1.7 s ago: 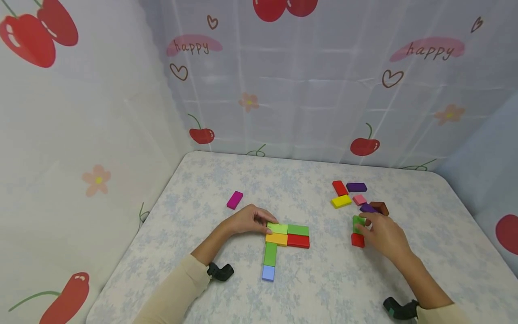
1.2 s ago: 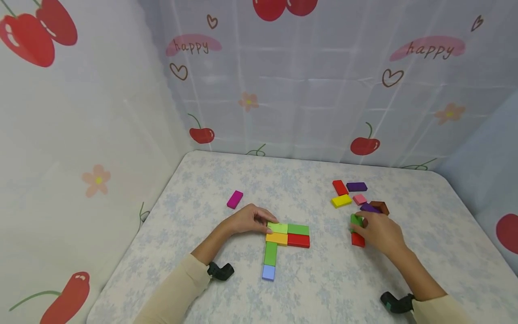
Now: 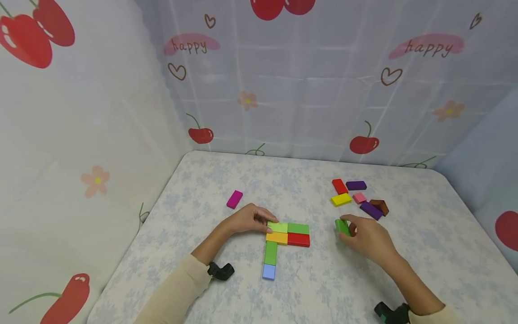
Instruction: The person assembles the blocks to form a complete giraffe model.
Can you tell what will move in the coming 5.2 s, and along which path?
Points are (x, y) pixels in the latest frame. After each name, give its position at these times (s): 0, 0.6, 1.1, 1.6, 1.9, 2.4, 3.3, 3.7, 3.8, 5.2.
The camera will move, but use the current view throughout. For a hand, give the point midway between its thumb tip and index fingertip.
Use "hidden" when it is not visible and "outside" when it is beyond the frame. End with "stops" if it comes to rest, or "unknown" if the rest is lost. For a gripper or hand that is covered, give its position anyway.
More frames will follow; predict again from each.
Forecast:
green rectangular block: (342, 228) (325, 248) (322, 257) (313, 262) (309, 260) (306, 256) stops
small red square block: (358, 238) (358, 238) (358, 238) (358, 238) (358, 238) (358, 238) (358, 238) (358, 239) (358, 239) (329, 259)
right hand: (341, 229) (322, 251) (324, 262) (316, 269) (313, 266) (310, 264) (326, 246) (358, 246) (359, 247) (334, 262)

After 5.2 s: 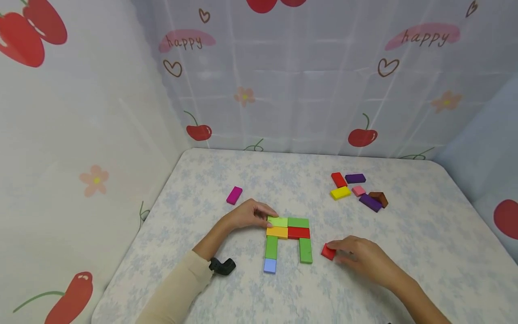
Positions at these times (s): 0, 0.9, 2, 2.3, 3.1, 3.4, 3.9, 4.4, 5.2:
small red square block: (329, 252) (324, 262) (315, 271) (310, 271) (308, 270) stops
right hand: (334, 256) (326, 262) (321, 279) (316, 283) (312, 284) (312, 283) (313, 276) (338, 216) (344, 194)

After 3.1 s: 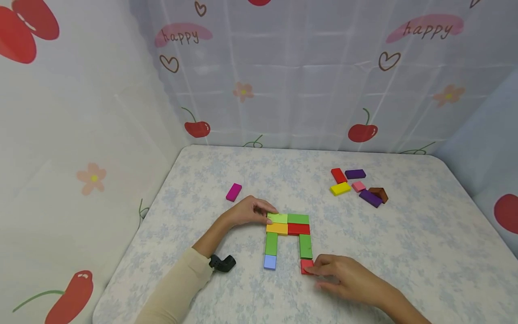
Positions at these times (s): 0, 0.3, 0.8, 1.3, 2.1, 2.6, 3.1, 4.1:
yellow rectangular block: (341, 189) (341, 189) (341, 189) (341, 189) (340, 189) (338, 189) (330, 195) (321, 210)
right hand: (312, 280) (312, 279) (313, 273) (338, 213) (344, 190) (341, 193) (333, 200) (324, 214)

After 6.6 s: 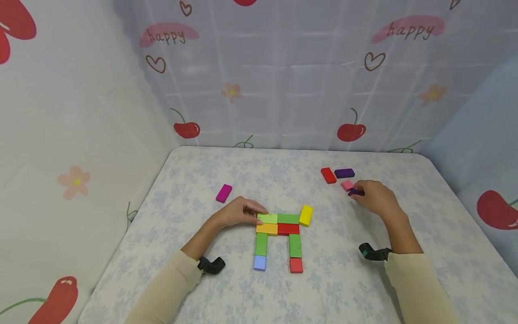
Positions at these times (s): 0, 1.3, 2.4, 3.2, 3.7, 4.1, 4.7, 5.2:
purple rectangular block: (356, 193) (349, 201) (327, 199) (320, 197) (315, 196) (312, 198) stops
right hand: (355, 195) (351, 201) (328, 199) (322, 194) (318, 194) (316, 194) stops

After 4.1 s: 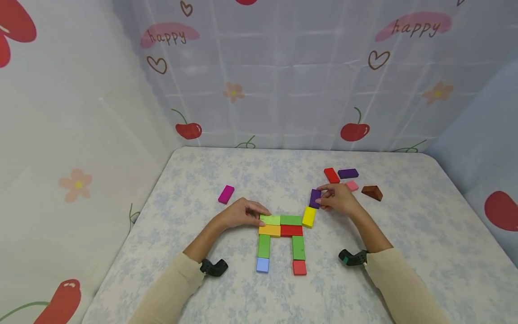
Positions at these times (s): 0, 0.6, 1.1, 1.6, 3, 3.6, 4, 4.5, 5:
red rectangular block: (332, 176) (332, 176) (332, 176) (332, 176) (328, 178) (321, 181) stops
right hand: (319, 195) (317, 196) (317, 197) (319, 195) (332, 176) (326, 180) stops

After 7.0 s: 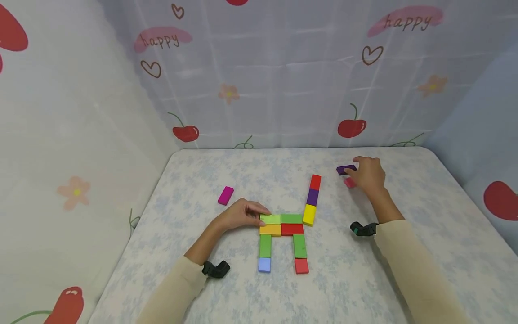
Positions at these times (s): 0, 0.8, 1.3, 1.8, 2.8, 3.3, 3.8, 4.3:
purple rectangular block: (346, 169) (337, 168) (331, 166) (320, 167) stops
small pink square block: (349, 183) (349, 183) (349, 183) (349, 183) (349, 183) (349, 183) (348, 182) (339, 172)
right hand: (352, 166) (342, 165) (337, 162) (323, 163) (322, 165) (342, 166) (350, 183) (342, 171)

